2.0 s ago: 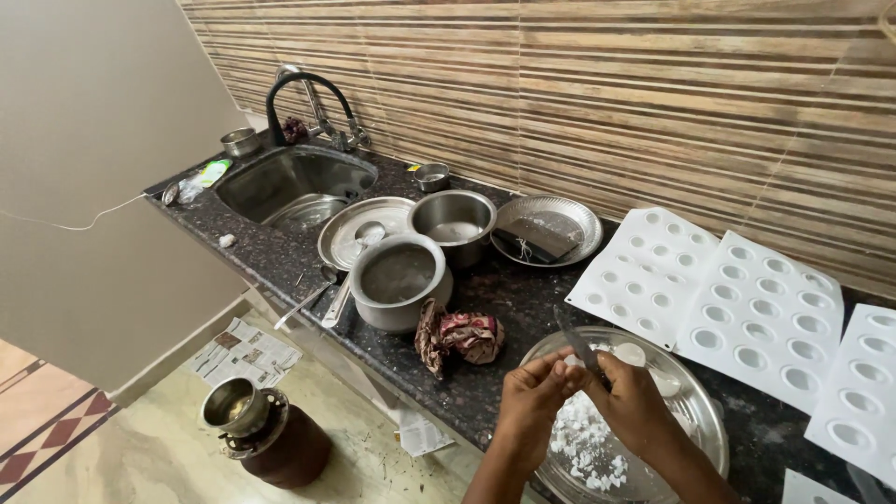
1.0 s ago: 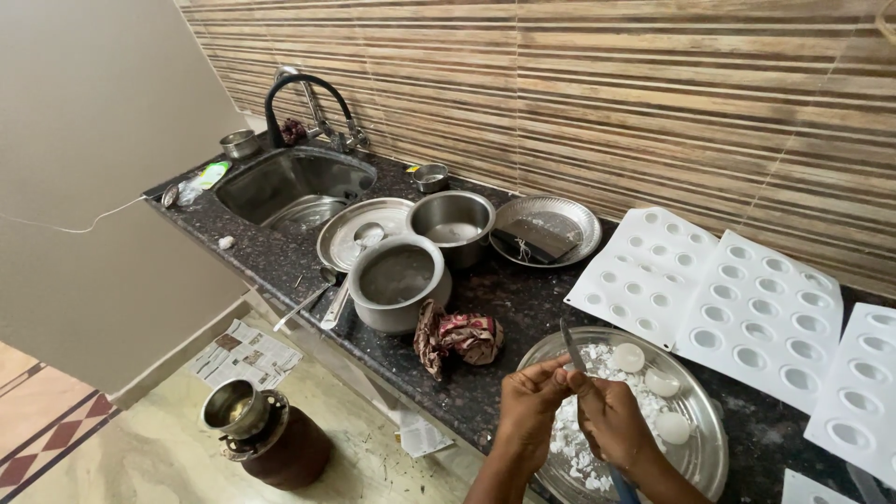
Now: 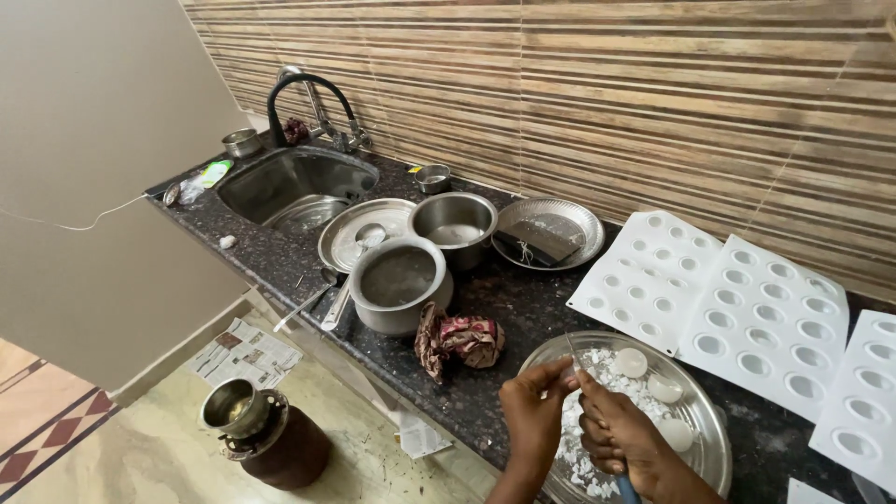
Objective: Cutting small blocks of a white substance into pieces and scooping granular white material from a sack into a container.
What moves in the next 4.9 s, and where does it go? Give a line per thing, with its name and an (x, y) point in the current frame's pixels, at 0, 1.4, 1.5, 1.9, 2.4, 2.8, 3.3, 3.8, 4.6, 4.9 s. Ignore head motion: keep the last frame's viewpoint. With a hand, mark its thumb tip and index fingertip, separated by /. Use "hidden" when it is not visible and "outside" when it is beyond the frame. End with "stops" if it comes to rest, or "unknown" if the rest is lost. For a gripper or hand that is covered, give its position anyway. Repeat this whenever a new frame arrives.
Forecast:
blue-handled knife: (580, 370) (596, 371) (595, 368) (589, 367) (588, 366) (593, 377) (583, 373) (494, 331) (332, 307) (324, 305)
small white block: (568, 372) (581, 377) (582, 375) (577, 371) (578, 371) (578, 379) (531, 374) (469, 336) (303, 307) (296, 304)
left hand: (575, 378)/(570, 359) (581, 382)/(592, 365) (583, 380)/(592, 363) (585, 376)/(589, 357) (586, 374)/(585, 362) (588, 386)/(582, 365) (537, 376)/(534, 364) (467, 336)/(474, 324) (294, 308)/(309, 301) (288, 305)/(301, 298)
right hand: (587, 371)/(605, 417) (584, 390)/(583, 397) (586, 386)/(582, 400) (592, 378)/(599, 419) (594, 370)/(606, 420) (595, 380)/(616, 426) (584, 374)/(617, 410) (470, 340)/(484, 344) (319, 316)/(334, 323) (317, 312)/(326, 321)

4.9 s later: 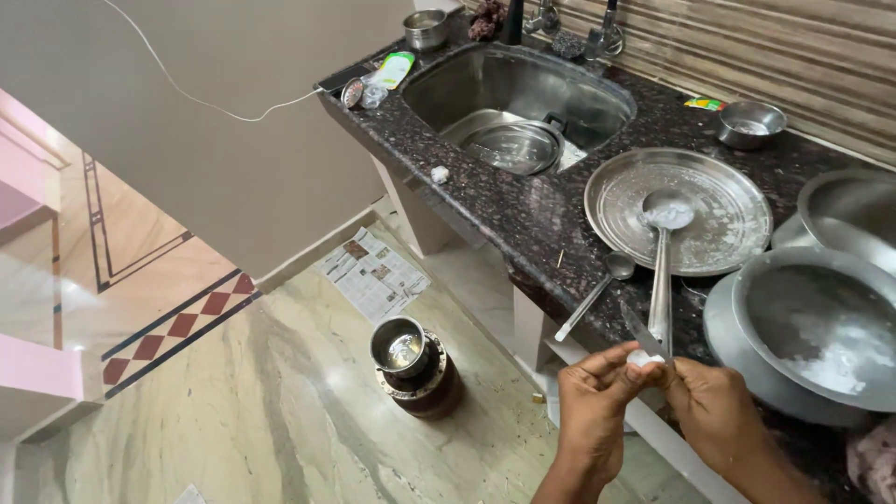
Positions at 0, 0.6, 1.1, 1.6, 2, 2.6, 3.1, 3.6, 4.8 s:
blue-handled knife: (658, 353) outside outside outside outside outside outside outside outside
small white block: (644, 358) outside outside outside outside outside outside outside hidden
left hand: (643, 363)/(641, 344) outside outside outside outside outside outside outside outside
right hand: (655, 366)/(654, 375) (880, 437)/outside outside outside outside outside outside outside outside

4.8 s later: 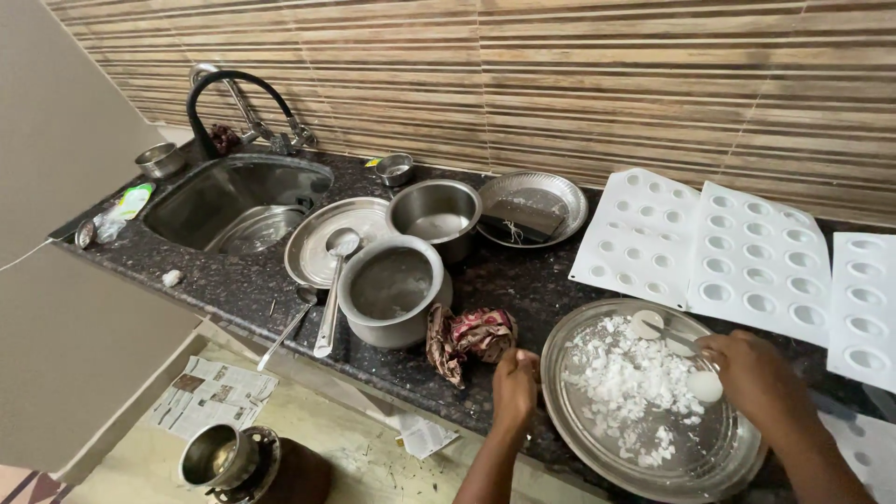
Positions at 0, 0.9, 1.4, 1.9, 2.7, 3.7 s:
blue-handled knife: (693, 346) (783, 341) stops
left hand: (524, 353)/(537, 364) (546, 375)/(540, 354) stops
right hand: (710, 354)/(699, 348) (629, 384)/(678, 339) (603, 370)/(623, 320) (634, 468)/(607, 379) (603, 443)/(592, 424) (584, 361)/(605, 381)

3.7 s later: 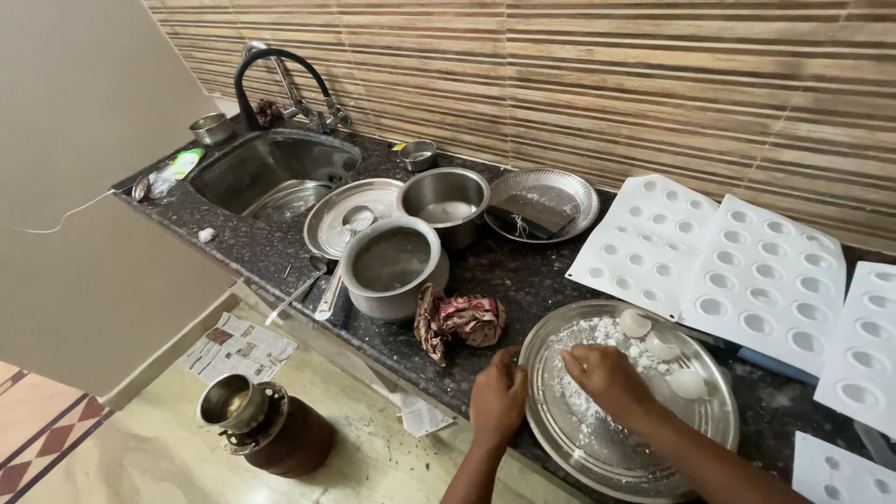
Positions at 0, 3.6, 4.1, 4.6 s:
left hand: (523, 367)/(517, 353) (348, 484)/(354, 483) (410, 440)/(417, 436) (385, 370)/(391, 369)
right hand: (565, 358)/(583, 380) (482, 424)/(481, 461) unknown

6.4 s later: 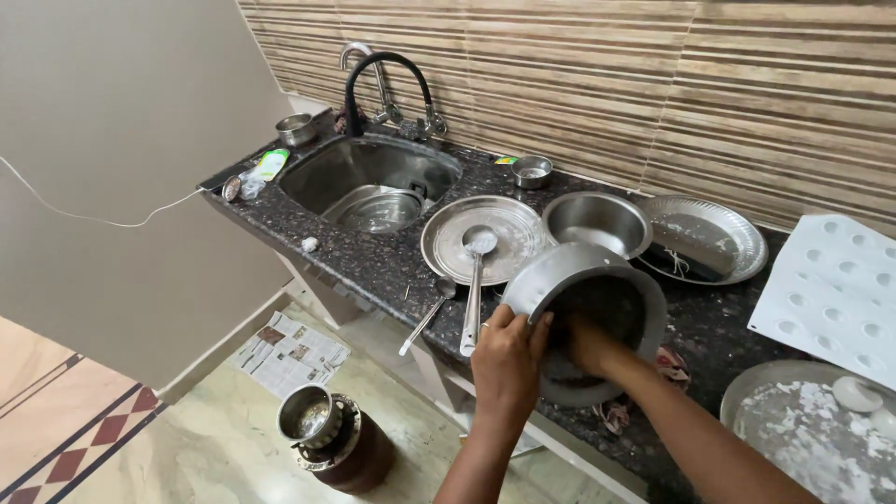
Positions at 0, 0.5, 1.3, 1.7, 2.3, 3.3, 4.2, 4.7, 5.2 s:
grey aluminium pot with wide rim: (588, 322) (576, 342) (508, 457) (376, 476) (290, 484) outside (397, 467) (525, 365) (516, 307)
handful of white granules: hidden hidden hidden (392, 454) (313, 453) hidden hidden hidden hidden
left hand: (549, 318)/(534, 335) (561, 321)/(544, 342) (478, 437)/(468, 459) (337, 478)/outside (265, 487)/outside outside (371, 502)/outside (467, 363)/(468, 399) (481, 313)/(485, 343)
right hand: (571, 330)/(563, 312) (535, 354)/(531, 365) (462, 439)/(451, 456) (373, 432)/(371, 437) (298, 437)/(297, 440) (323, 412)/(322, 405) (409, 501)/(403, 500) (538, 367)/(501, 357) (704, 364)/(693, 352)

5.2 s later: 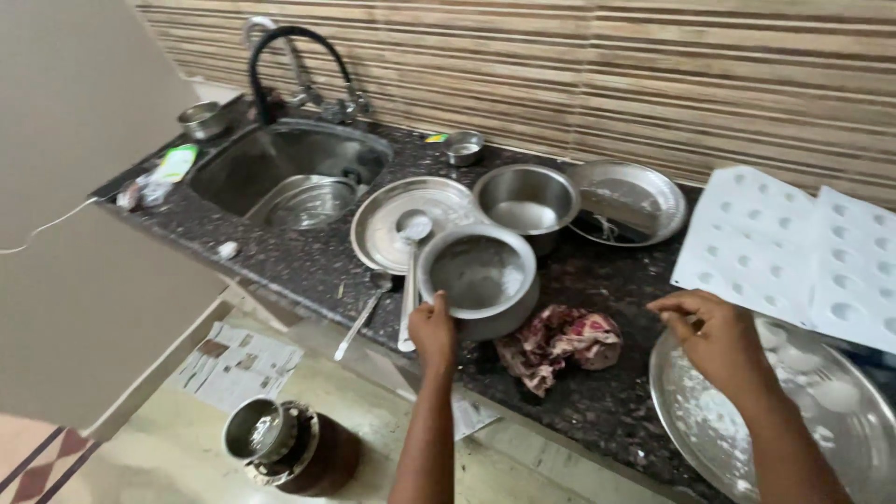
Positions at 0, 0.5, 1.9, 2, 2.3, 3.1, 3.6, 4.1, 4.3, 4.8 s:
blue-handled knife: (868, 354) (868, 354) outside outside outside outside outside outside outside outside
small white block: hidden (564, 363) (790, 352) (805, 348) (808, 326) (815, 325) (814, 332) (817, 335) stops
left hand: (441, 290)/(448, 320) (571, 362)/(564, 344) (800, 364)/(796, 342) (814, 351)/(814, 333) (812, 328)/(817, 318) (820, 329)/(828, 313) (829, 335)/(843, 329) (815, 337)/(826, 325) (830, 337)/(843, 333) (820, 336)/(836, 328)
right hand: (665, 317)/(654, 307) (886, 406)/(879, 385) outside/(891, 320) (878, 338)/(848, 342) (805, 339)/(795, 349) (813, 336)/(807, 337) (812, 345)/(804, 352) (807, 347)/(847, 354) (819, 347)/(827, 338) (817, 348)/(865, 334)

